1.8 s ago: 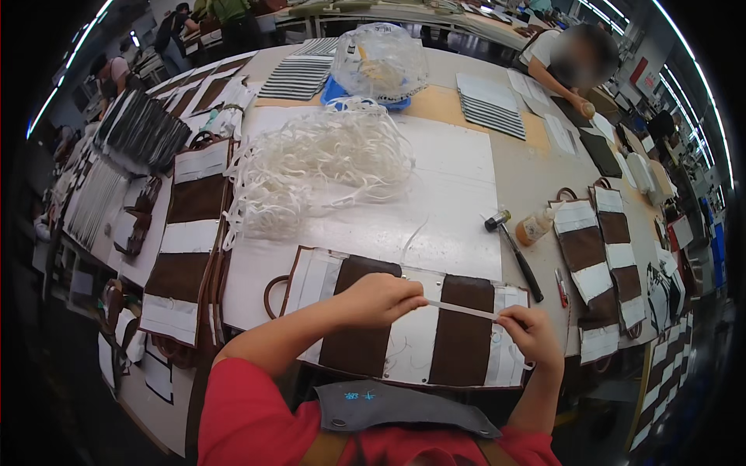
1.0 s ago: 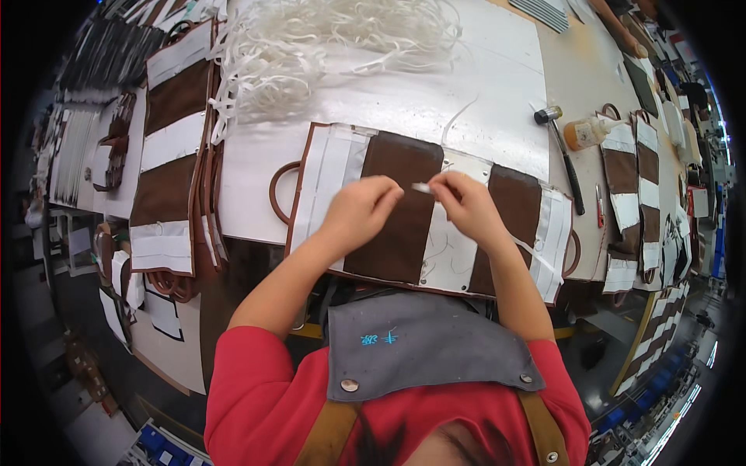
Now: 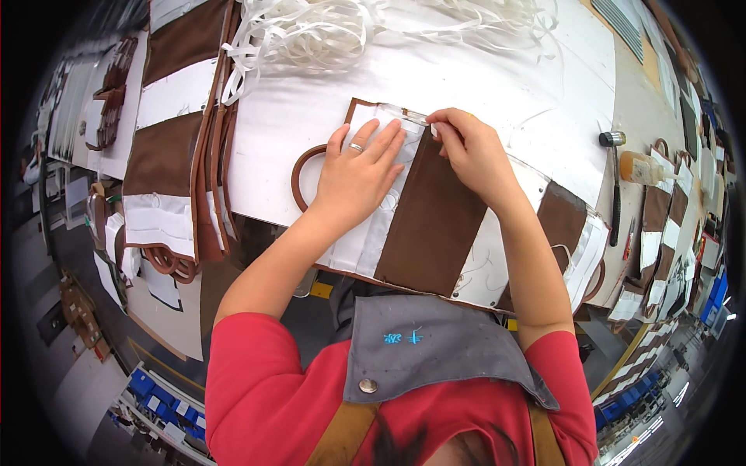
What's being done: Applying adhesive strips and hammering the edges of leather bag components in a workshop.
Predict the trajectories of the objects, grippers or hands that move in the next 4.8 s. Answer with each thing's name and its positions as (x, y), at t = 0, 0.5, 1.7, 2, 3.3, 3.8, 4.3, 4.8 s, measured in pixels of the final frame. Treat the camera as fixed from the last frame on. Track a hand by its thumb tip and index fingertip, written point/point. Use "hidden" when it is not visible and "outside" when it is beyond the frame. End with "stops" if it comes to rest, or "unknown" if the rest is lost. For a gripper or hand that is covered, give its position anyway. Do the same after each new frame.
thin white strip: (436, 132) (546, 236) (543, 228) (544, 227) (467, 210) (477, 208) (475, 212) (474, 224)
left hand: (395, 166)/(400, 134) (391, 168)/(396, 134) (386, 168)/(389, 141) (386, 165)/(388, 138) (387, 159)/(400, 120) (397, 177)/(410, 140) (403, 173)/(422, 134) (418, 183)/(436, 147)
right hand: (440, 127)/(433, 125) (404, 115)/(408, 127) (401, 116)/(407, 125) (424, 131)/(432, 136) (428, 132)/(435, 142) (452, 144)/(457, 156) (453, 142)/(456, 155) (478, 160)/(479, 170)

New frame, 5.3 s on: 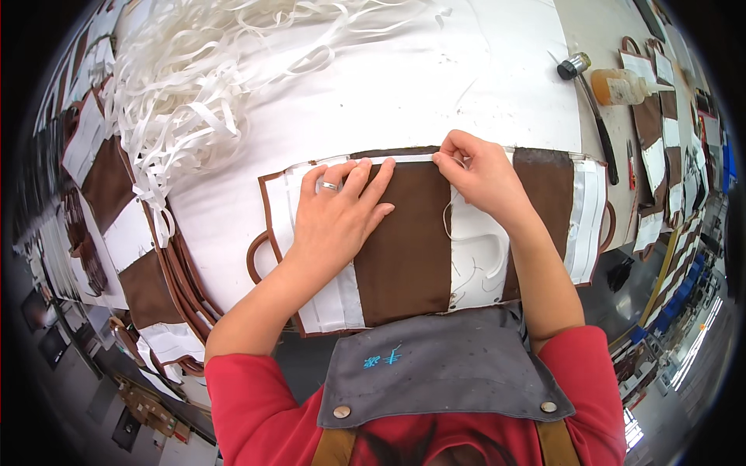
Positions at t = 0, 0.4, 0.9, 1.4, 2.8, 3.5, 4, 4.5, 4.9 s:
brown and white leather bag panel: (476, 231) (477, 229) (476, 230) (475, 230) (473, 230) (464, 229) (463, 228) stops
thin white strip: (448, 210) (437, 159) (458, 157) (462, 156) (460, 157) (453, 160) (451, 158) stops
left hand: (381, 207)/(388, 164) (412, 214)/(416, 173) (417, 213)/(429, 166) (444, 212)/(451, 170) (486, 204)/(501, 159) (506, 217)/(512, 172) (512, 205)/(528, 163) (529, 213)/(540, 172) (528, 203)/(540, 164)
right hand: (440, 159)/(449, 166) (446, 164)/(448, 164) (471, 159)/(477, 164) (477, 165)/(477, 170) (532, 158)/(533, 160) (530, 159)/(532, 161) (549, 157)/(552, 162) (543, 157)/(547, 157) (567, 161)/(567, 163)

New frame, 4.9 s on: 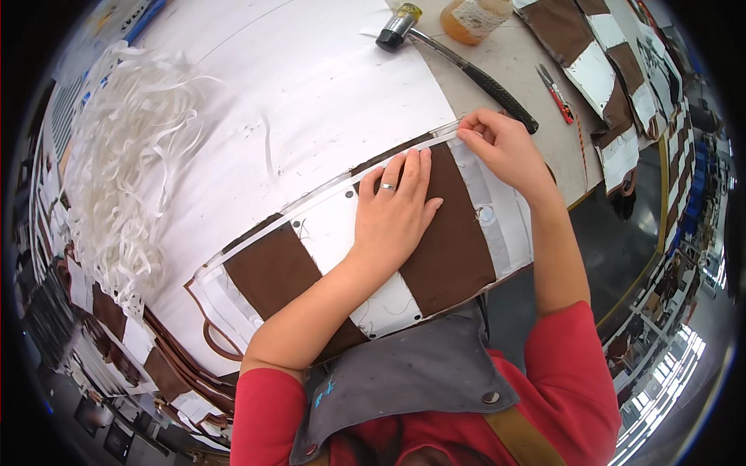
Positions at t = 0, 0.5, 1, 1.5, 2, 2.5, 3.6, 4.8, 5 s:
left hand: (433, 201)/(424, 156) (457, 190)/(450, 144) (461, 181)/(455, 133) (457, 141)/(453, 119) (453, 130)/(464, 124) (453, 134)/(466, 126) (437, 146)/(454, 130) (443, 131)/(443, 130) (441, 133)/(446, 130)
right hand: (459, 134)/(463, 135) (472, 134)/(477, 131) (484, 154)/(478, 137) (481, 150)/(467, 126) (491, 129)/(480, 116) (495, 135)/(484, 121) (490, 152)/(472, 127) (486, 154)/(462, 135) (486, 155)/(464, 134)

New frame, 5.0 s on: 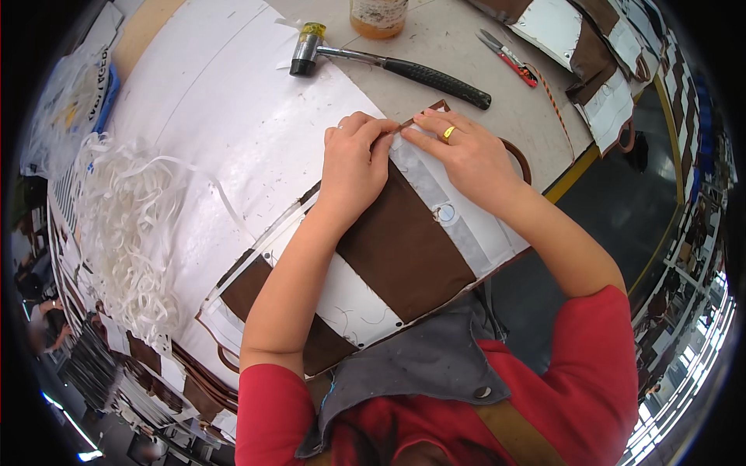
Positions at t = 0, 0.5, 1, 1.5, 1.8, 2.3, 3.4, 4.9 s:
left hand: (386, 136)/(391, 132) (388, 150)/(398, 138) (379, 144)/(375, 139) (372, 148)/(376, 142) (371, 162)/(384, 142) (368, 148)/(362, 141) (356, 170)/(377, 147) (343, 179)/(361, 156)
right hand: (442, 145)/(410, 131) (443, 141)/(416, 125) (436, 146)/(413, 137) (434, 151)/(401, 133) (434, 143)/(412, 127) (419, 156)/(394, 146) (415, 159)/(395, 138) (415, 149)/(391, 133)

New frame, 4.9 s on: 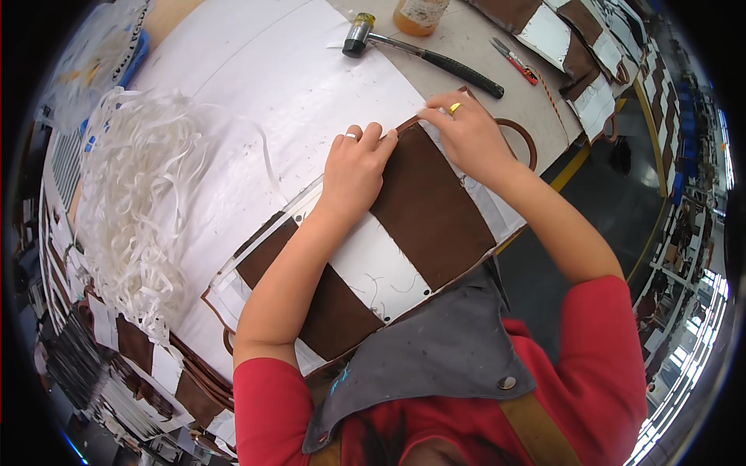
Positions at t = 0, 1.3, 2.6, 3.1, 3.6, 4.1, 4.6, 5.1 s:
thin white strip: (305, 200) (269, 228) (284, 218) (287, 217) (285, 215) (285, 214) (273, 225) (273, 232)
left hand: (373, 155)/(391, 134) (339, 168)/(332, 166) (355, 159)/(348, 157) (354, 160)/(352, 157) (345, 171)/(362, 152) (347, 164)/(348, 153) (330, 173)/(332, 164) (332, 192)/(345, 172)
right hand: (440, 130)/(420, 115) (393, 160)/(363, 155) (405, 165)/(376, 151) (401, 169)/(372, 150) (397, 165)/(374, 141) (368, 154)/(352, 137) (364, 157)/(350, 155) (378, 178)/(357, 169)

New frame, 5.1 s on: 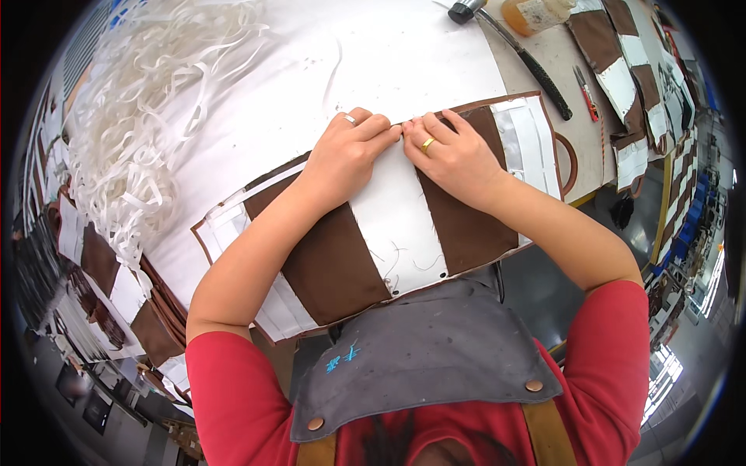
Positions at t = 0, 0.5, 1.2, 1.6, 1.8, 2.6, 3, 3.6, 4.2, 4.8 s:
brown and white leather bag panel: (394, 212) (394, 209) (395, 215) (476, 187) (473, 187) (476, 192) (476, 194) (476, 193) (475, 191) (473, 198)
thin white strip: (296, 169) (295, 161) (291, 166) (369, 133) (367, 136) (375, 138) (372, 140) (359, 143) (354, 144) (340, 152)
left hand: (375, 146)/(398, 130) (365, 138)/(392, 123) (372, 136)/(394, 116) (455, 111)/(456, 95) (454, 112)/(453, 100) (458, 120)/(475, 113) (450, 124)/(478, 113) (447, 120)/(463, 105) (433, 128)/(453, 116) (414, 136)/(434, 126)
right hand: (427, 148)/(411, 132) (475, 106)/(463, 89) (517, 114)/(518, 107) (565, 102)/(563, 91) (502, 119)/(497, 100) (500, 122)/(494, 102) (498, 130)/(489, 115) (492, 128)/(487, 106) (487, 125)/(480, 104) (480, 136)/(468, 118)

